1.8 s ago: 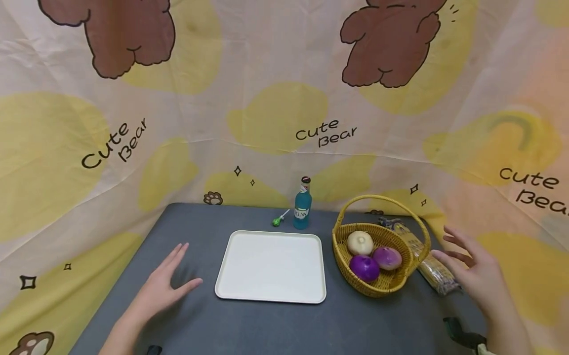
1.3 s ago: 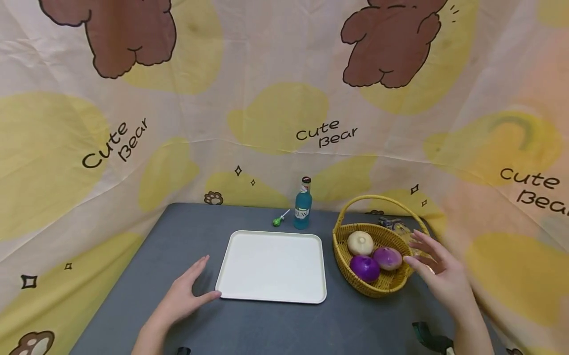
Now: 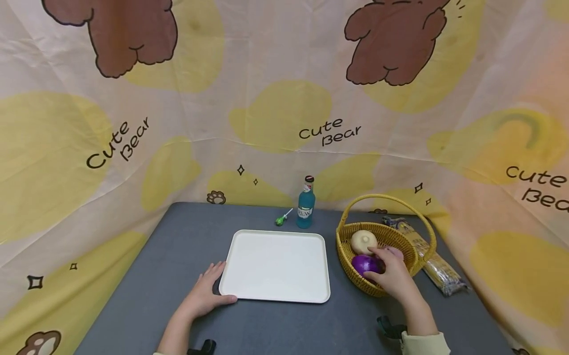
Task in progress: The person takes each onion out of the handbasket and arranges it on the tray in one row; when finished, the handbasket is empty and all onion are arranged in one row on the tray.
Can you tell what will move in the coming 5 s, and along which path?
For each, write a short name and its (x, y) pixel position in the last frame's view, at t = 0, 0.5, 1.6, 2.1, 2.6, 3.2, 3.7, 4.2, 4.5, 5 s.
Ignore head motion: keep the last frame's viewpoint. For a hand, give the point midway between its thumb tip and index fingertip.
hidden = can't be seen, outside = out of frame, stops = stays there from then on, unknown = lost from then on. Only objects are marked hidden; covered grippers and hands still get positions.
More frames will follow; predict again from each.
dark purple onion: (365, 266) (364, 264) (354, 249) (341, 247) (324, 247) (305, 248) (293, 248) (283, 246) (275, 247) (264, 245)
right hand: (364, 261) (360, 263) (349, 250) (336, 247) (318, 249) (299, 250) (287, 248) (277, 246) (270, 246) (258, 245)

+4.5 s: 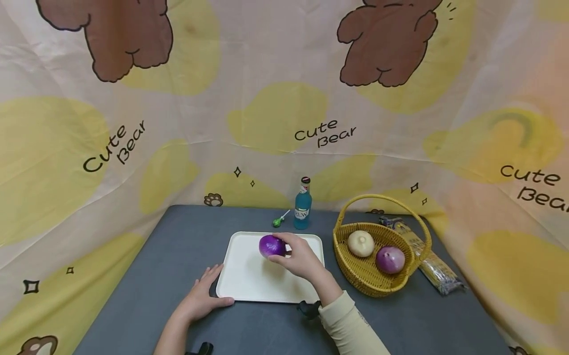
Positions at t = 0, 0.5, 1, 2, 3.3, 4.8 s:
dark purple onion: (272, 248) (260, 246) (250, 249) (239, 259) stops
right hand: (267, 247) (255, 246) (244, 248) (232, 256) (247, 247) (301, 238)

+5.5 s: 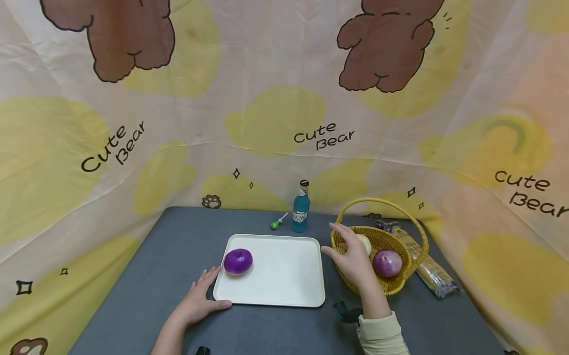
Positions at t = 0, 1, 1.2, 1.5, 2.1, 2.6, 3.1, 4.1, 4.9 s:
white onion: (363, 245) (356, 246) (356, 247) (356, 246) (355, 246) (351, 240) (349, 239) (323, 244) (302, 249)
right hand: (323, 237) (352, 232) (352, 233) (351, 239) (350, 243) (347, 237) (344, 237) (317, 243) (296, 247)

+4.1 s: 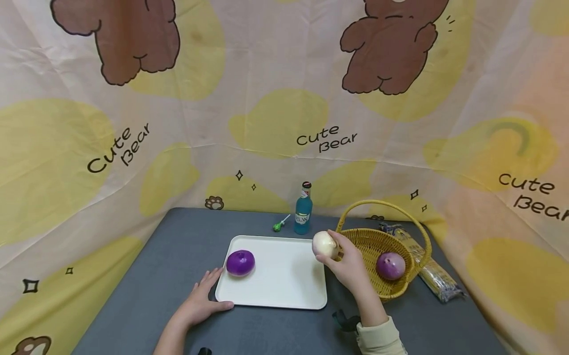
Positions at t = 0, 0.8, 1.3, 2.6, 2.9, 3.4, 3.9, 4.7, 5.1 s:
white onion: (325, 246) (304, 250) (293, 253) (273, 262) stops
right hand: (319, 245) (298, 248) (286, 251) (267, 260) (266, 260) (266, 261) (276, 252) (295, 243) (309, 243)

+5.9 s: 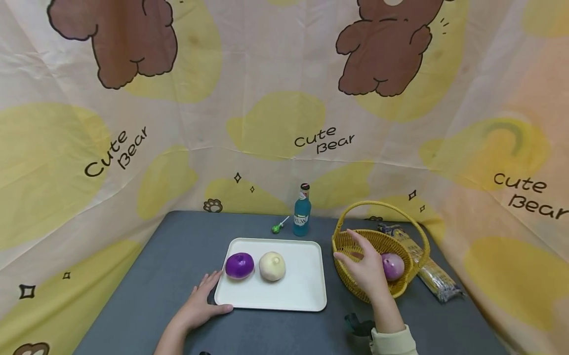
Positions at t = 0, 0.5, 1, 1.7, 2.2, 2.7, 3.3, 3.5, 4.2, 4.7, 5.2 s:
light purple onion: (391, 266) (391, 266) (391, 266) (383, 261) (380, 262) (369, 256) (354, 249) (349, 248) (333, 248) (322, 251) (313, 254)
right hand: (338, 242) (351, 246) (366, 247) (374, 254) (377, 259) (366, 252) (353, 246) (349, 245) (331, 246) (321, 249) (310, 252)

